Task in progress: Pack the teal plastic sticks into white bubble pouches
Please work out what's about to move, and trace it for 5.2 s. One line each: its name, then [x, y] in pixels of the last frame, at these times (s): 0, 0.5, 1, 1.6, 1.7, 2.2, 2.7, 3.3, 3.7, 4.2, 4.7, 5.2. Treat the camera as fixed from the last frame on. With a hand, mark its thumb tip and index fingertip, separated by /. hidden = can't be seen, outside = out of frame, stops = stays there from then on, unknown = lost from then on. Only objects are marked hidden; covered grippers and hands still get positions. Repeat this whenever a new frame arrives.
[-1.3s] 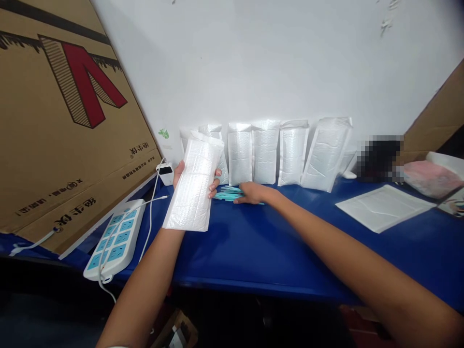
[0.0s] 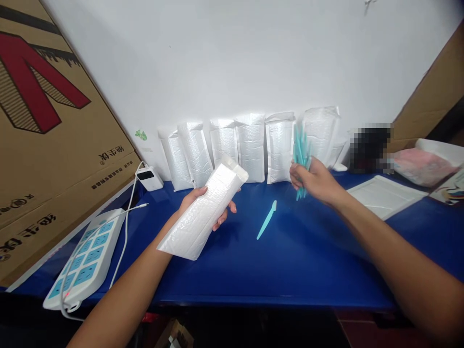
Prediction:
white bubble pouch: [205, 209] [205, 209] [208, 219] [216, 237] [216, 236] [221, 232] [216, 229] [210, 208] [209, 207] [210, 206] [211, 207] [228, 213]
bunch of teal plastic sticks: [301, 162] [298, 176] [284, 188] [287, 197] [286, 196] [284, 195] [269, 189] hidden hidden hidden hidden hidden
single teal plastic stick: [267, 220] [267, 220] [267, 220] [267, 220] [267, 220] [267, 220] [267, 220] [267, 220] [267, 220] [267, 220] [287, 191] [314, 152]
single teal plastic stick: hidden hidden hidden hidden hidden hidden hidden [245, 213] [245, 234] [273, 189] [275, 178] [297, 151]
left hand: [206, 188]/[238, 192] [207, 187]/[238, 191] [212, 208]/[245, 210] [228, 223]/[264, 235] [231, 225]/[269, 234] [225, 224]/[272, 238] [218, 227]/[264, 217] [212, 210]/[238, 178] [209, 208]/[240, 180] [208, 204]/[241, 187] [211, 205]/[244, 189] [230, 216]/[258, 209]
right hand: [288, 164]/[292, 170] [282, 167]/[293, 181] [279, 193]/[289, 197] [277, 188]/[272, 196] [278, 185]/[272, 194] [271, 186]/[265, 192] [283, 174]/[293, 141] [262, 196]/[254, 194] [248, 230]/[246, 230] [276, 200]/[270, 197] [274, 187]/[280, 197] [300, 158]/[303, 176]

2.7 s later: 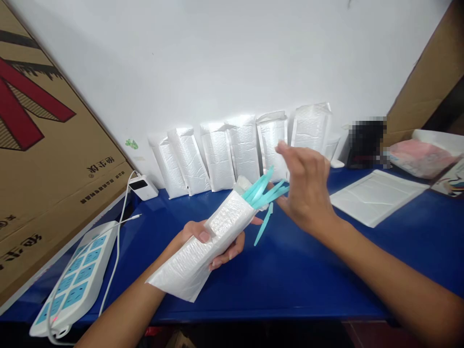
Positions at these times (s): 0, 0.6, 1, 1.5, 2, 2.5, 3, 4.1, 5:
white bubble pouch: [207, 242] [200, 220] [198, 219] [198, 219] [199, 220] [219, 224] [224, 233] [226, 223] [243, 238]
single teal plastic stick: [263, 225] [263, 225] [263, 225] [263, 225] [280, 195] [304, 154] [299, 169] hidden hidden
single teal plastic stick: hidden [239, 220] [240, 243] [268, 193] [268, 182] [287, 154] [293, 163] hidden hidden
left hand: [208, 241]/[259, 224] [202, 221]/[230, 184] [199, 219]/[232, 186] [197, 215]/[233, 193] [201, 215]/[236, 195] [221, 226]/[253, 216] [226, 236]/[259, 228] [223, 203]/[242, 208] [235, 203]/[237, 195]
right hand: [275, 178]/[280, 144] [256, 201]/[248, 199] [245, 238]/[243, 238] [272, 204]/[266, 201] [268, 191]/[276, 201] [292, 160]/[297, 178] [278, 164]/[278, 175] [247, 204]/[247, 202] [261, 193]/[261, 194]

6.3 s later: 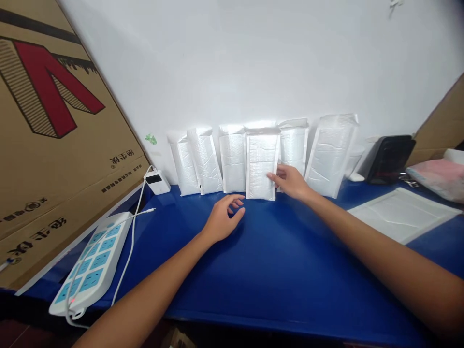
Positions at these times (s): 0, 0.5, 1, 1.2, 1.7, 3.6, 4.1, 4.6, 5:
left hand: [244, 210]/[246, 199] [237, 202]/[241, 199] [231, 199]/[233, 197] [232, 200]/[234, 197] [236, 203]/[239, 200] [238, 206]/[243, 203] [237, 205]/[242, 203] [235, 206]/[240, 205] [236, 208]/[241, 206]
right hand: [266, 174]/[266, 173] [284, 196]/[284, 200] [299, 184]/[301, 187] [299, 185]/[300, 187] [293, 190]/[295, 191] unknown

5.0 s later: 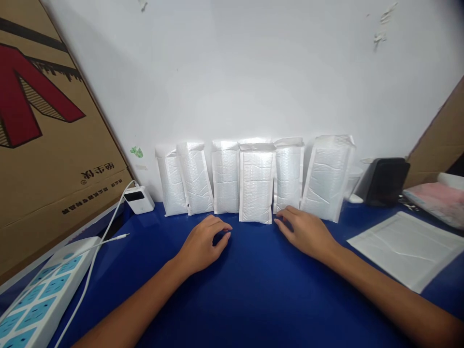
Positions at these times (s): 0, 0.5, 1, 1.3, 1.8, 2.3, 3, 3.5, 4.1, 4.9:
white bubble pouch: [257, 184] [257, 184] [257, 184] [257, 183] [239, 195] [291, 301] [252, 223] [247, 225] [231, 219] [222, 219]
large flat white bubble mailer: [407, 246] [421, 243] [442, 237] [455, 264] stops
left hand: [229, 234]/[234, 232] [229, 234]/[235, 233] [230, 235]/[235, 234] [228, 233]/[234, 230] [246, 248]/[235, 211] [253, 283]/[247, 214] [233, 243]/[234, 225] [208, 228]/[225, 208] [213, 212]/[210, 197] [215, 211]/[205, 192]

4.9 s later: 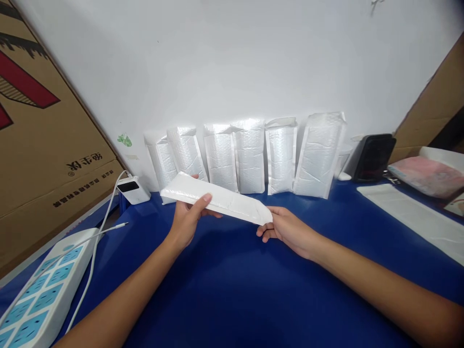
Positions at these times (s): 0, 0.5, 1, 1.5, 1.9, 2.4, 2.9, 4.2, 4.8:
white bubble pouch: [218, 200] [222, 199] [220, 203] [213, 198] [203, 190] [179, 185] [177, 186] [394, 131] hidden
bunch of teal plastic sticks: hidden hidden [280, 223] [283, 224] [275, 230] [275, 230] [269, 227] stops
left hand: [211, 193]/[200, 176] [211, 195]/[214, 193] [211, 198]/[213, 197] [202, 190]/[206, 187] [190, 181]/[198, 173] [165, 174]/[169, 168] [158, 175]/[168, 169] [245, 221]/[246, 233] [244, 233]/[244, 237]
right hand: [257, 216]/[249, 215] [259, 210]/[249, 207] [273, 209]/[266, 210] [299, 223]/[305, 224] [281, 210]/[286, 212] [288, 259]/[295, 240] [285, 267]/[293, 259] [381, 130]/[369, 125] unknown

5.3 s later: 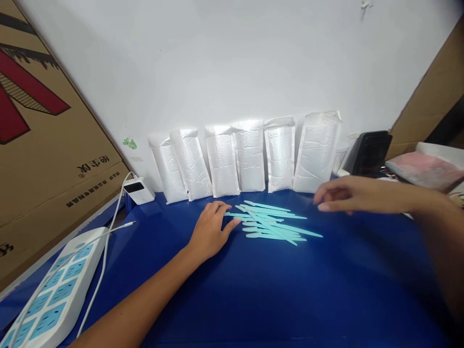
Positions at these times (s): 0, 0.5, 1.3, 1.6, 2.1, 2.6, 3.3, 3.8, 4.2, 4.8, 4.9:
bunch of teal plastic sticks: [270, 222] [268, 222] [263, 221] [263, 221] [261, 222] stops
left hand: [237, 219]/[233, 209] [231, 216]/[235, 216] [248, 232]/[243, 216] [238, 224]/[236, 220] [238, 225]/[242, 221] [248, 243]/[246, 220] [249, 241]/[248, 222] [251, 245]/[249, 231] [255, 249]/[249, 235] [251, 246]/[249, 223] [251, 245]/[250, 221]
right hand: [319, 206]/[318, 208] [299, 226]/[304, 228] [275, 246]/[275, 228] [279, 243]/[282, 230] [272, 238]/[279, 234] [274, 233]/[278, 235] [274, 226]/[275, 231] [269, 229]/[278, 234] [261, 232]/[267, 236] [263, 233]/[265, 235] [262, 230]/[260, 229]

